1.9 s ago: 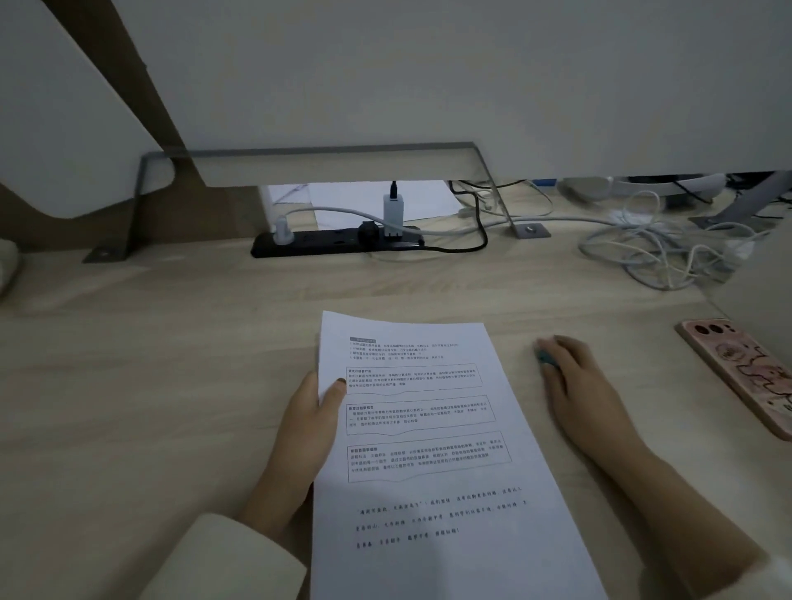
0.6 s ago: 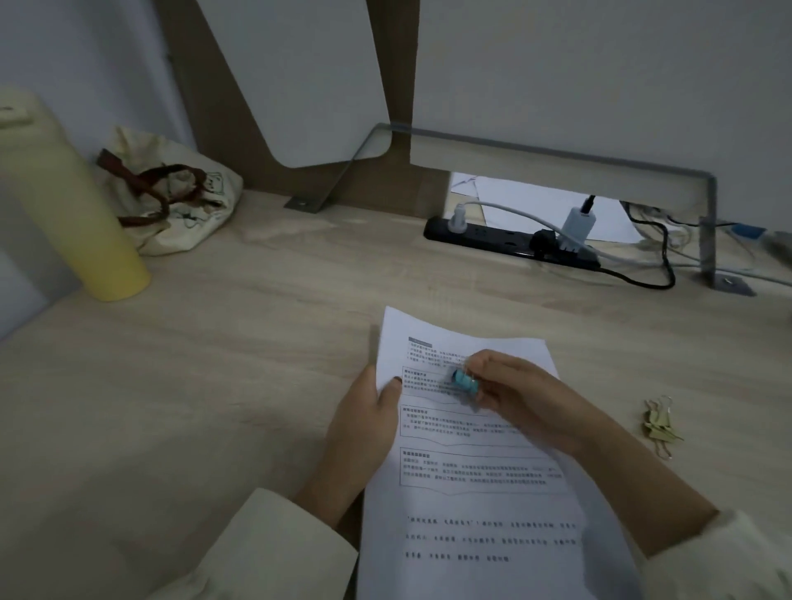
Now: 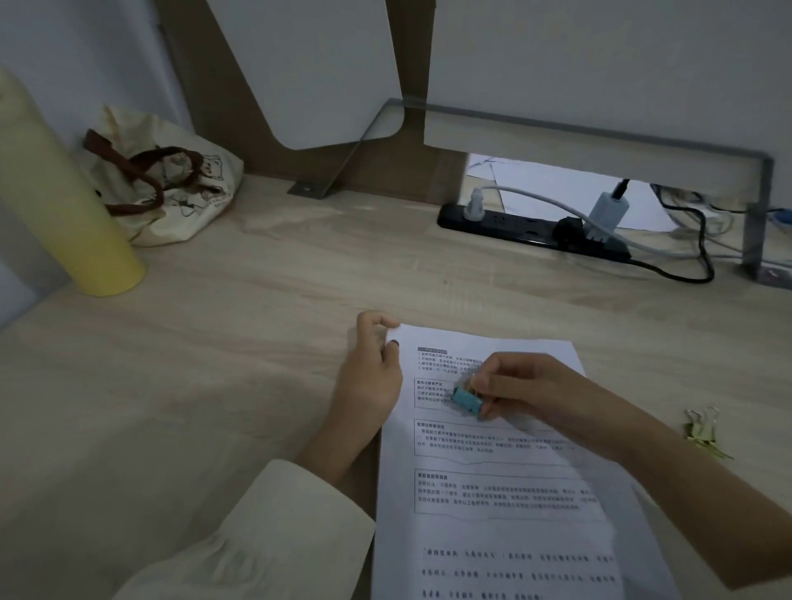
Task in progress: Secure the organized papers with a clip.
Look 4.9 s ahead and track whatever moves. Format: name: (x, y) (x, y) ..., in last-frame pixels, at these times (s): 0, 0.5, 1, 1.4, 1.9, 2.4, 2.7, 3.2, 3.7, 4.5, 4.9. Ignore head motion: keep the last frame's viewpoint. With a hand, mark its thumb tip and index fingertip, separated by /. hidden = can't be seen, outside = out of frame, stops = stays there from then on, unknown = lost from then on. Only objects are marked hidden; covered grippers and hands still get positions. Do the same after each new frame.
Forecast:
stack of printed papers: (507, 476) (511, 467) (508, 458) (502, 455) (499, 449) (499, 445) (500, 448) (501, 454) (518, 494) (513, 493) (511, 491)
teal binder clip: (467, 400) (431, 346) (427, 340) (427, 325) (423, 316) (423, 317) (420, 323) (413, 335) stops
left hand: (390, 336)/(401, 327) (416, 335)/(425, 350) (414, 333)/(422, 343) (408, 342)/(412, 312) (404, 338)/(416, 323) (407, 339)/(415, 314) (407, 341)/(411, 321) (404, 343)/(409, 307) (421, 350)/(416, 329) (439, 350)/(416, 313) (439, 344)/(425, 323)
right hand: (470, 382)/(472, 396) (425, 324)/(420, 332) (421, 314)/(413, 336) (423, 301)/(422, 310) (419, 292)/(418, 297) (416, 292)/(415, 299) (411, 297)/(412, 306) (438, 284)/(427, 295) (704, 399)/(724, 407) (718, 421)/(736, 422) (735, 431)/(744, 445)

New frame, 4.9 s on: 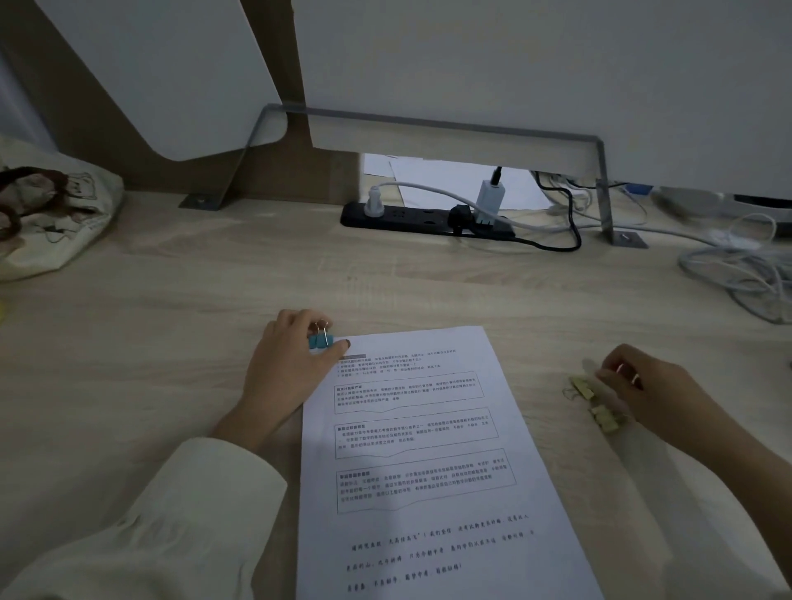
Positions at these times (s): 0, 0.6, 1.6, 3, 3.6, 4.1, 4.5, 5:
stack of printed papers: (424, 460) (419, 460) (425, 450) (409, 433) (416, 457) stops
yellow binder clip: (604, 418) (492, 342) (408, 304) (397, 334) (391, 346) stops
yellow binder clip: (582, 388) (582, 388) (582, 388) (582, 388) (582, 388) (537, 367) (479, 344) (477, 303)
left hand: (344, 337)/(329, 319) (395, 312)/(400, 309) (396, 349)/(376, 319) (383, 330)/(382, 330) (381, 336)/(381, 337) (415, 311)/(411, 294) (470, 324)/(470, 341) (451, 346)/(427, 318)
right hand: (593, 369)/(599, 379) (504, 330)/(495, 325) (402, 288)/(412, 311) (379, 304)/(402, 329) (564, 318)/(576, 346) (541, 351)/(549, 380) (475, 299)/(468, 351) (471, 279)/(473, 304)

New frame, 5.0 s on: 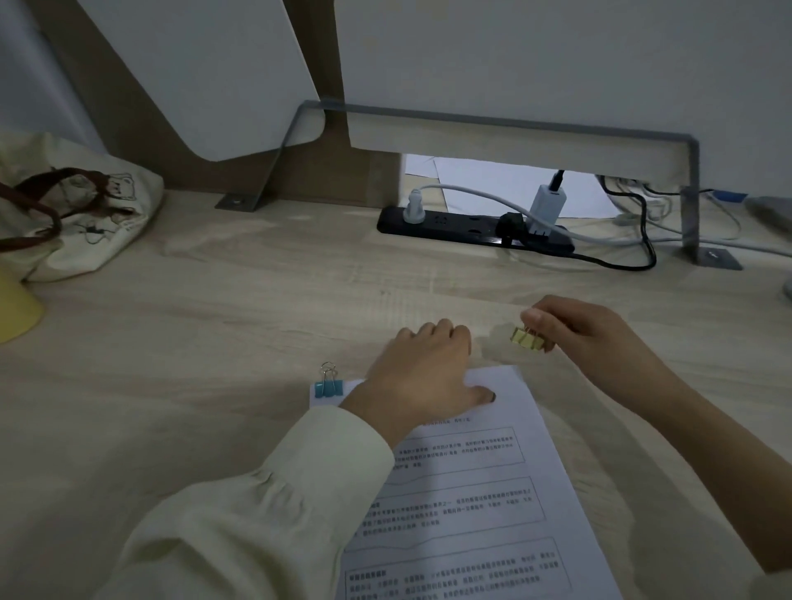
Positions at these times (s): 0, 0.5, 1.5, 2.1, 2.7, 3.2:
stack of printed papers: (448, 507) (450, 498) (451, 477) (291, 398) (195, 326) (198, 313)
yellow binder clip: (528, 338) (503, 358) (272, 230) stops
left hand: (494, 384)/(467, 346) (495, 373)/(488, 368) (492, 322)/(492, 330) (246, 432)/(252, 384) (151, 344)/(155, 303) (119, 325)/(142, 308)
right hand: (523, 310)/(525, 339) (495, 334)/(491, 351) (541, 411)/(510, 400) (359, 361)/(389, 324) (211, 340)/(242, 296) (222, 328)/(249, 287)

